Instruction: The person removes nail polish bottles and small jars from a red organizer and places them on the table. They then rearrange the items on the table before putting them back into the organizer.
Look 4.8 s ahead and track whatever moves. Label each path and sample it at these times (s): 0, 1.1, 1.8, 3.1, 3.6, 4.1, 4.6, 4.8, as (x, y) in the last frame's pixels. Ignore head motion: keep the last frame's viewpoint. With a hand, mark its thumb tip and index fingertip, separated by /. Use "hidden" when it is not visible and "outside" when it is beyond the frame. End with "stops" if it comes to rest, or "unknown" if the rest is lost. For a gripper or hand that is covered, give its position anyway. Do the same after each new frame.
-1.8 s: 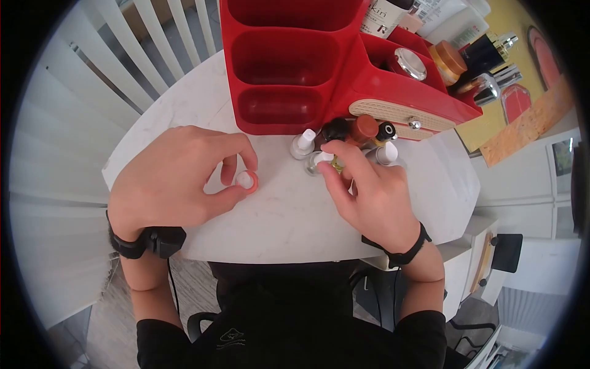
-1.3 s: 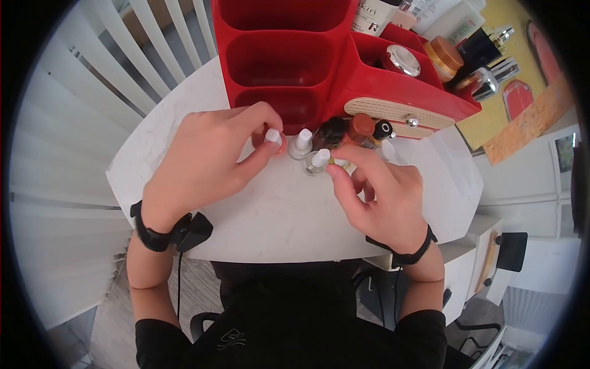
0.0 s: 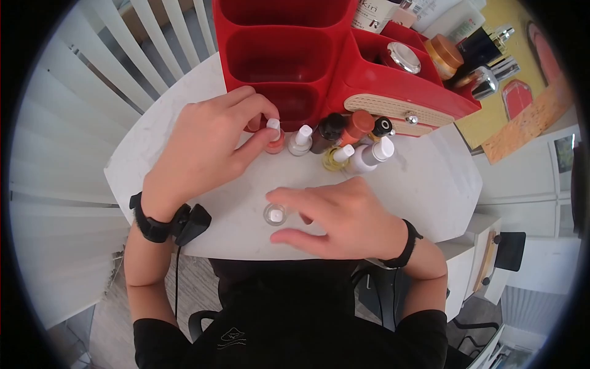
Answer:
coral pink nail polish bottle: (274, 137) (262, 193) (262, 193) (263, 189) (223, 162) (251, 130) stops
clear nail polish bottle: (276, 215) (276, 215) (276, 215) (276, 215) (276, 215) (274, 215) (250, 184) (250, 184)
yellow nail polish bottle: (337, 158) (337, 158) (292, 168) (267, 144) stops
dark brown bottle with black cap: (328, 132) (328, 132) (328, 132) (324, 134) (278, 169) (271, 165) stops
left hand: (262, 135)/(266, 122) (252, 147)/(262, 135) (256, 168)/(262, 158) (248, 194)/(260, 186) (211, 160)/(214, 149) (242, 130)/(243, 123) (225, 127)/(242, 114) (235, 123)/(244, 112)
right hand: (285, 220)/(279, 194) (285, 179)/(282, 156) (303, 174)/(300, 157) (332, 146)/(333, 115) (287, 185)/(285, 155) (282, 225)/(273, 208) (276, 195)/(275, 171) (363, 157)/(382, 136)

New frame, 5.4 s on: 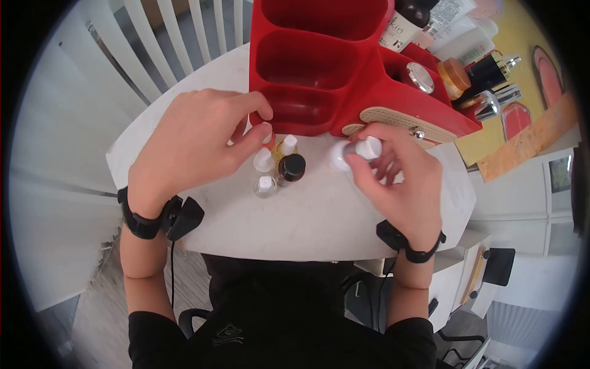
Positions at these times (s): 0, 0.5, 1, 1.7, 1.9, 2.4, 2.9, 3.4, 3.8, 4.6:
white pump bottle with silver collar: (356, 152) (312, 132) stops
orange bottle with terracotta cap: hidden hidden (361, 144) (317, 156) (313, 157) (313, 157) (313, 157) (311, 159) (337, 142) (338, 138)
amber oil bottle with black cap: (389, 142) (389, 142) (389, 142) (389, 142) (389, 142) (369, 153) (310, 190) (309, 189) (309, 189) (356, 157)
left hand: (257, 127)/(259, 120) (257, 130)/(265, 120) (270, 131)/(319, 115) (261, 140)/(315, 118) (262, 138)/(310, 118) (268, 173)/(283, 152) (269, 176)/(280, 156) unknown
right hand: (352, 161)/(365, 140) (329, 144)/(337, 120) (357, 153)/(377, 136) (320, 175)/(331, 155) (328, 173)/(342, 155) (379, 159)/(388, 142) (321, 199)/(320, 181) (331, 177)/(316, 150) (336, 158)/(341, 126) (359, 169)/(362, 152)

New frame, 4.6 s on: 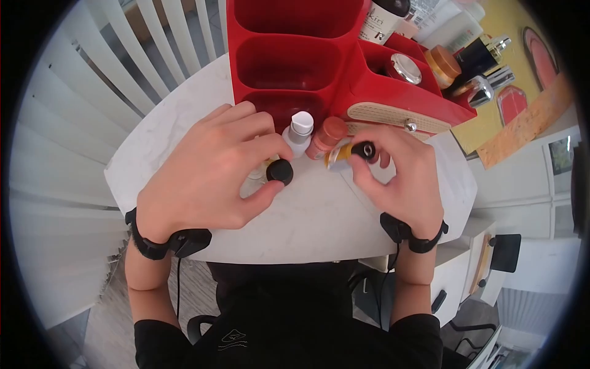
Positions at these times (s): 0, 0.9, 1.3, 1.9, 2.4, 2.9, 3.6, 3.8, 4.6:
coral pink nail polish bottle: hidden (259, 149) (259, 149) (259, 149) (259, 149) (259, 149) (259, 149) (259, 149) (277, 135)
yellow nail polish bottle: (277, 152) (277, 152) (277, 152) (277, 152) (275, 154) (274, 155) (299, 139) stops
dark brown bottle with black cap: (279, 172) (335, 172) (345, 162) (350, 161) (344, 159) stops
white pump bottle with silver collar: (298, 133) (298, 133) (298, 133) (310, 146) (321, 159) (323, 163) (314, 160) stops
amber oil bottle with black cap: (349, 153) (356, 132) stops
left hand: (263, 183)/(279, 162) (291, 159)/(304, 118) (292, 149)/(301, 106) (302, 158)/(308, 134) (307, 176)/(320, 145) (259, 157)/(269, 143) (287, 145)/(295, 126) (267, 140)/(275, 118) (273, 139)/(275, 131)
right hand: (354, 165)/(355, 148) (331, 187)/(337, 162) (345, 173)/(351, 146) (347, 173)/(354, 152) (333, 183)/(334, 146) (326, 176)/(329, 154) (321, 176)/(321, 140) (319, 175)/(324, 144) (290, 215)/(279, 184)

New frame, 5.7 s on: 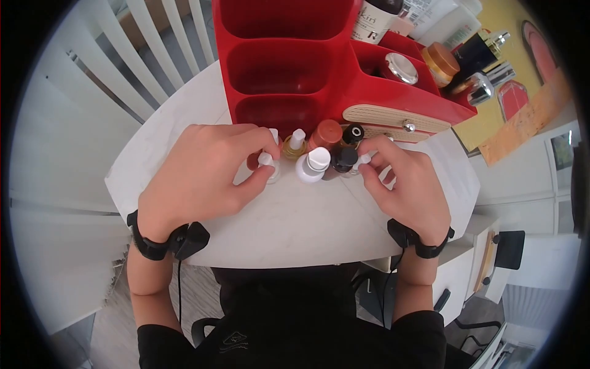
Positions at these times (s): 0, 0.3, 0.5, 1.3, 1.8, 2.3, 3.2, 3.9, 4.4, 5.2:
coral pink nail polish bottle: (274, 137) (274, 137) (274, 137) (262, 144) (272, 200) (287, 218) (288, 223) stops
milky white nail polish bottle: (268, 167) (281, 164) (284, 167) (282, 165) (282, 165) (282, 165) (282, 165) (292, 183) (303, 199) (303, 199)
yellow nail polish bottle: (294, 145) (294, 145) (294, 145) (294, 145) (294, 145) (294, 145) (294, 145) (294, 145) (294, 145) (292, 168)
dark brown bottle with black cap: (341, 161) (341, 161) (341, 161) (341, 161) (341, 161) (341, 161) (347, 161) (340, 177) (347, 206) (346, 214)
white pump bottle with silver collar: (313, 164) (313, 164) (313, 164) (314, 168) (320, 184) (318, 225) stops
left hand: (258, 170)/(268, 158) (270, 167)/(281, 154) (272, 168)/(283, 155) (251, 146)/(256, 136) (256, 202)/(268, 198) (276, 229)/(286, 218) (265, 170)/(281, 142) (280, 194)/(294, 181) (281, 183)/(293, 166) (278, 177)/(289, 162)
right hand: (367, 169)/(367, 156) (369, 164)/(370, 151) (371, 163)/(373, 156) (315, 184)/(320, 150) (324, 195)/(324, 168) (326, 234)/(320, 218) (346, 208)/(346, 172) (343, 189)/(348, 162) (353, 217)/(353, 198) (360, 172)/(361, 159)

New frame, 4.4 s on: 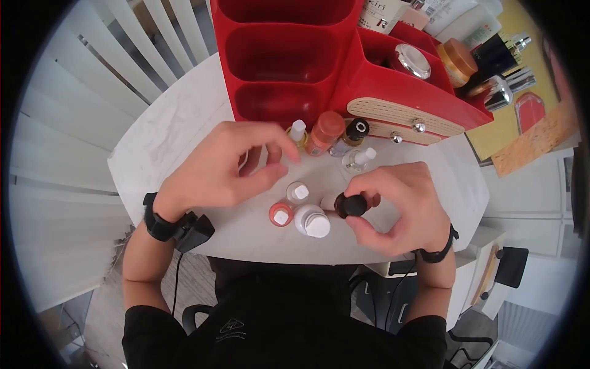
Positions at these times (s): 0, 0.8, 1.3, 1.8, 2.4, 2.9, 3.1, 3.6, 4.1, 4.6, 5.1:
clear nail polish bottle: (359, 160) (358, 160) (336, 183) (325, 188) stops
yellow nail polish bottle: (297, 134) (291, 158) (275, 190) stops
orange bottle with terracotta cap: (325, 132) (325, 132) (325, 132) (325, 132) (330, 131) (315, 134) (298, 144) (292, 164) (285, 159) (288, 158) (294, 136)
amber oil bottle with black cap: (350, 136) (350, 136) (350, 136) (350, 136) (357, 136) (354, 143) (354, 156) (358, 176) (355, 184) (358, 168) (342, 136)
left hand: (278, 173)/(292, 156) (276, 166)/(289, 151) (254, 198)/(271, 183) (272, 158)/(292, 137) (315, 157)/(325, 120) (305, 154)/(312, 121) (287, 165)/(300, 133) (256, 165)/(286, 153) (253, 176)/(297, 151) (276, 184)/(297, 150) (288, 160)/(294, 127)
right hand: (352, 216)/(353, 196) (365, 169)/(367, 154) (351, 190)/(342, 174) (365, 188)/(327, 181) (352, 158)/(363, 122) (353, 155)/(367, 120) (356, 170)/(363, 123) (367, 194)/(356, 140) (375, 202)/(351, 159) (360, 192)/(355, 157) (346, 157)/(353, 117)

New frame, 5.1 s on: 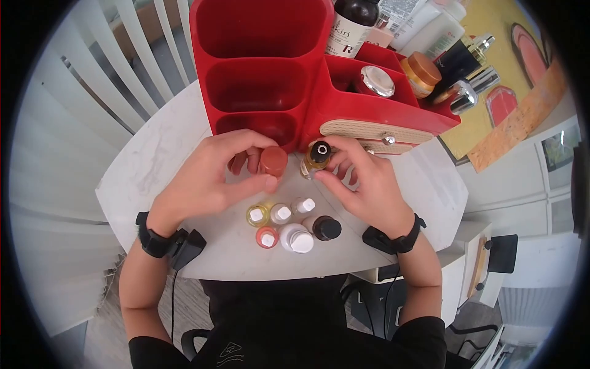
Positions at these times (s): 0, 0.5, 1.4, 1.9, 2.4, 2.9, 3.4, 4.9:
clear nail polish bottle: (303, 207) (303, 207) (304, 207) (332, 182) (329, 163) stops
milky white nail polish bottle: (280, 214) (280, 214) (280, 214) (280, 214) (280, 214) (280, 214) (280, 214) (242, 161)
yellow nail polish bottle: (257, 215) (257, 215) (257, 215) (257, 215) (259, 211) (265, 163) stops
dark brown bottle with black cap: (324, 228) (324, 228) (324, 228) (324, 228) (324, 228) (324, 228) (352, 187) (358, 163)
white pump bottle with silver collar: (297, 238) (297, 238) (297, 238) (297, 238) (297, 238) (297, 238) (297, 238) (325, 195)
orange bottle with terracotta cap: (272, 162) (296, 156) (292, 155) stops
left hand: (268, 185)/(272, 155) (279, 177)/(287, 145) (280, 174)/(281, 148) (235, 217)/(261, 209) (249, 220)/(261, 205) (258, 168)/(262, 156) (260, 192)/(268, 178) (241, 163)/(243, 138)
right hand: (321, 177)/(324, 140) (321, 179)/(338, 147) (320, 211)/(301, 199) (340, 188)/(337, 172) (342, 168)/(346, 150) (332, 245)/(320, 213) (354, 199)/(353, 177) (330, 208)/(324, 186)

